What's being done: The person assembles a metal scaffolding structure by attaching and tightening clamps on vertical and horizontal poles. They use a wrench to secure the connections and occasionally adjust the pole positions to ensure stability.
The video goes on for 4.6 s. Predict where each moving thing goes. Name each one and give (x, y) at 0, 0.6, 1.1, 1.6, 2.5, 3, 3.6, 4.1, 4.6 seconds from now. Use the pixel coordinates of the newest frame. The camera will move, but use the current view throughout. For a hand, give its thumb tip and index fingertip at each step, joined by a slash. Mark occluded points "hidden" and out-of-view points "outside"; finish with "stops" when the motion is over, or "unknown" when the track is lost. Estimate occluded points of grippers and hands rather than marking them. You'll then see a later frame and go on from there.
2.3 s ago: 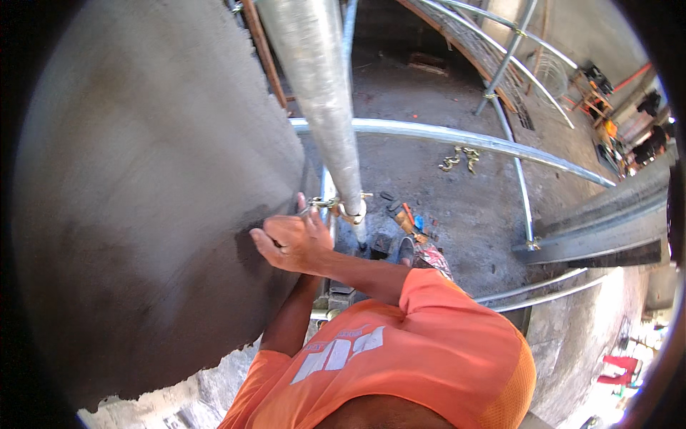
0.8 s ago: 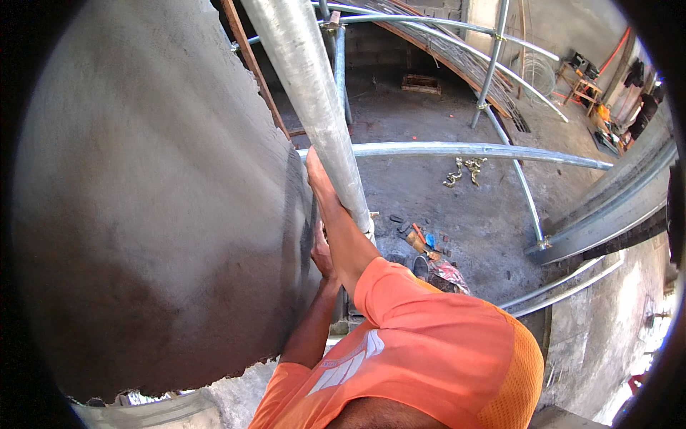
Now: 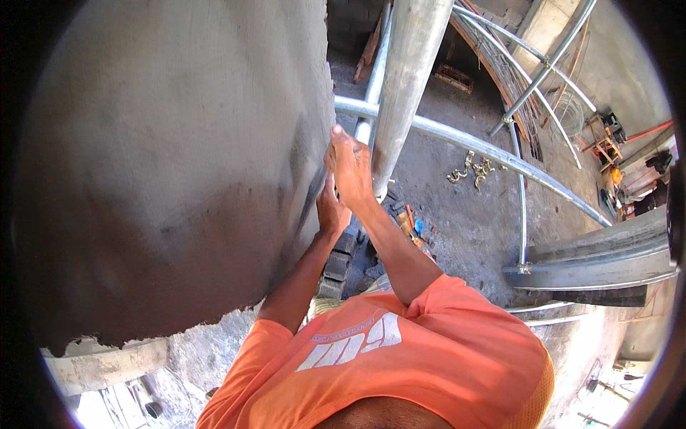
left hand: (352, 191)/(337, 173) (335, 192)/(342, 180) (347, 185)/(334, 171) (347, 186)/(337, 171) (363, 173)/(350, 162) (378, 181)/(347, 155) (370, 181)/(338, 159) (369, 184)/(344, 163) (368, 181)/(346, 163)
right hand: (338, 129)/(339, 156) (312, 188)/(322, 202) (365, 84)/(348, 99) (363, 89)/(347, 107) (356, 74)/(355, 80) (351, 106)/(354, 101) (358, 106)/(345, 129) (365, 75)/(364, 84) (375, 74)/(374, 102)

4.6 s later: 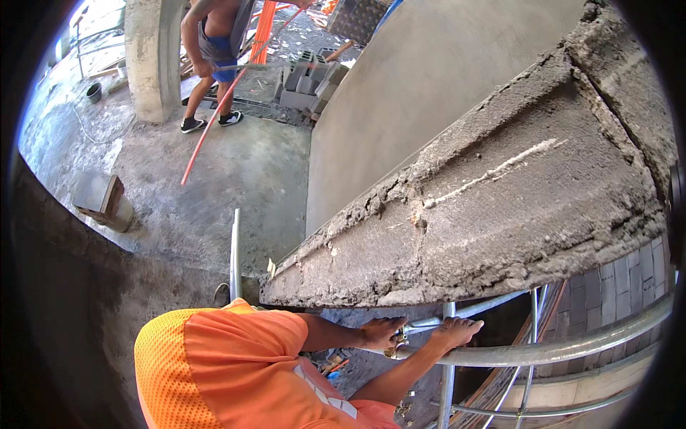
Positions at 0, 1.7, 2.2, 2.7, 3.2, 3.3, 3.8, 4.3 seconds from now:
left hand: (397, 340)/(406, 319) (384, 333)/(396, 312) (387, 333)/(399, 313) (383, 334)/(391, 311) (386, 336)/(396, 309) (387, 337)/(397, 310) (385, 334)/(396, 311) (382, 329)/(391, 310)
right hand: (486, 322)/(467, 329) (468, 310)/(451, 314) (469, 316)/(453, 320) (445, 327)/(423, 326) (476, 310)/(459, 307) (476, 310)/(458, 306) (465, 313)/(453, 307) (466, 314)/(457, 308)

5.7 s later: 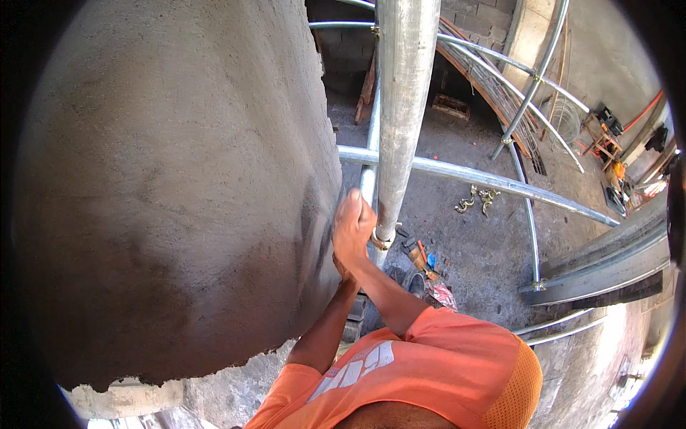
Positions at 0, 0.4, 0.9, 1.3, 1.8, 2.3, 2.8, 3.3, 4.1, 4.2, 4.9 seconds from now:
small silver wrench: hidden hidden hidden hidden hidden hidden hidden (345, 188) (340, 371) (400, 356) outside
left hand: (362, 240)/(350, 236) (367, 238)/(338, 221) (370, 238)/(341, 221) (368, 236)/(340, 220) (366, 234)/(343, 218) (367, 230)/(347, 217) (370, 231)/(348, 219) (363, 233)/(348, 230) (358, 214)/(334, 216) (358, 211)/(337, 215) (343, 228)/(320, 227)
right hand: (339, 197)/(337, 216) (350, 129)/(346, 143) (365, 137)/(363, 141) (369, 137)/(357, 148) (370, 136)/(359, 146) (365, 150)/(355, 165) (362, 164)/(351, 178) (328, 181)/(327, 199) (322, 389)/(326, 377) (382, 369)/(380, 357) outside

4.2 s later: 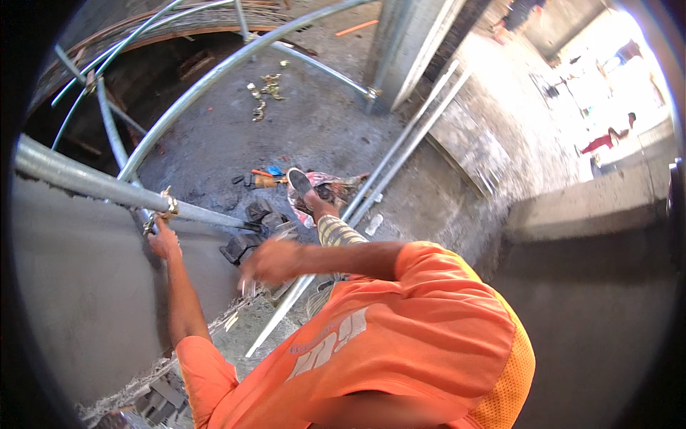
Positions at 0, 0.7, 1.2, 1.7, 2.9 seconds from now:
small silver wrench: (265, 263) (439, 267) (482, 251) (507, 206) (541, 124)
left hand: (156, 213)/(157, 231) (164, 233)/(160, 250) (359, 258)/(347, 267) (399, 166)/(398, 175) (484, 96)/(484, 100)
right hand: (264, 286)/(253, 280) (435, 267)/(438, 262) (478, 235)/(479, 229) (506, 200)/(503, 203) (537, 114)/(535, 120)

